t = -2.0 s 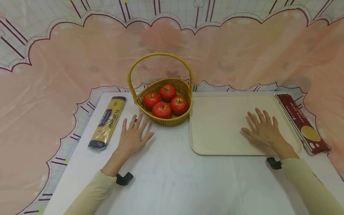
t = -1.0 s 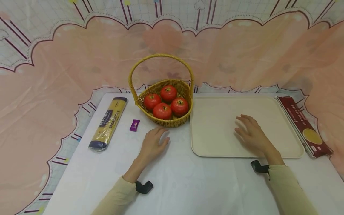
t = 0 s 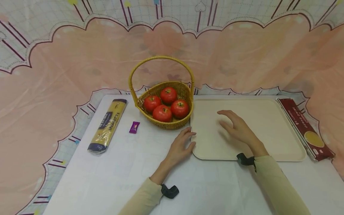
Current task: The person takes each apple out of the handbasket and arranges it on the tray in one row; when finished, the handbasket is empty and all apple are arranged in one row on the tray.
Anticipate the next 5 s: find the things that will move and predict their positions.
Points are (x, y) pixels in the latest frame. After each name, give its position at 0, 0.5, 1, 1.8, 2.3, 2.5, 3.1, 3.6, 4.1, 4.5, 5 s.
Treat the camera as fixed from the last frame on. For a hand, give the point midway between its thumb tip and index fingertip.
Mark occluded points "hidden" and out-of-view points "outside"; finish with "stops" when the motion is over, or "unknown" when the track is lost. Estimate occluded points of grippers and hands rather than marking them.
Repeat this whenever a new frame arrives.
red apple: (180, 109) (180, 109) (180, 109) (179, 109) (179, 109) (179, 109) (178, 108) (179, 107) (182, 106) (184, 105) (188, 106)
left hand: (192, 139) (195, 146) stops
right hand: (215, 118) (200, 112) (182, 107) (171, 110) (171, 111) (170, 110) (171, 108) (172, 107) (174, 106) (178, 105) (182, 105)

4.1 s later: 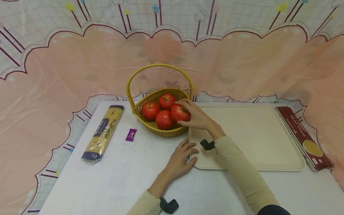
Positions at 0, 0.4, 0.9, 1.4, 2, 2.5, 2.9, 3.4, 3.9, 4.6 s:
red apple: (181, 113) (183, 112) (187, 113) (192, 115) (197, 115) (201, 115) (205, 114) (208, 116) (209, 118) (210, 118)
right hand: (173, 113) (176, 112) (181, 113) (186, 114) (191, 114) (195, 113) (198, 113) (201, 113) (203, 115) (205, 115)

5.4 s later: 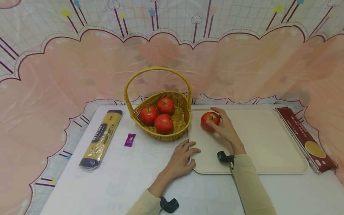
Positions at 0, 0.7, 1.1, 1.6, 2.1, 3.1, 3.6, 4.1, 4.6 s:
right hand: (205, 115) (199, 114) (192, 115) (181, 118) (174, 121) (163, 122) (159, 123) stops

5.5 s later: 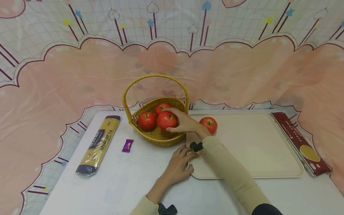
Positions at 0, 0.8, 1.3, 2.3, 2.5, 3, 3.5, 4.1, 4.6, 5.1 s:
red apple: (167, 121) (175, 120) (177, 121) (186, 122) (188, 123) (191, 124) (196, 121) (202, 120) (206, 119) (209, 118)
right hand: (161, 120) (167, 118) (170, 119) (179, 120) (182, 121) (185, 122) (191, 119) (196, 117) (200, 115) (203, 114)

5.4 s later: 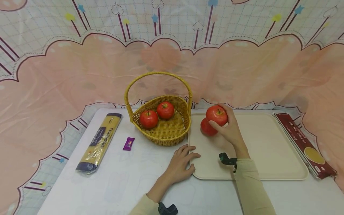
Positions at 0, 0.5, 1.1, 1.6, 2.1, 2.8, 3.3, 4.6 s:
red apple: (217, 116) (220, 116) (222, 117) (225, 117) (228, 118) (230, 120) (229, 123) (230, 124)
right hand: (211, 113) (213, 112) (216, 113) (220, 113) (222, 113) (224, 115) (224, 118) (224, 120)

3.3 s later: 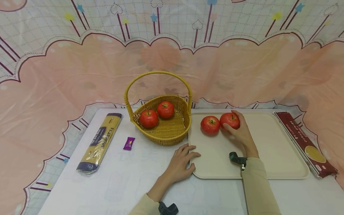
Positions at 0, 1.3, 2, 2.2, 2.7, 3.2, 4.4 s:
right hand: (224, 117) (224, 120) (225, 119) (226, 118) (227, 115) (222, 112) (188, 113)

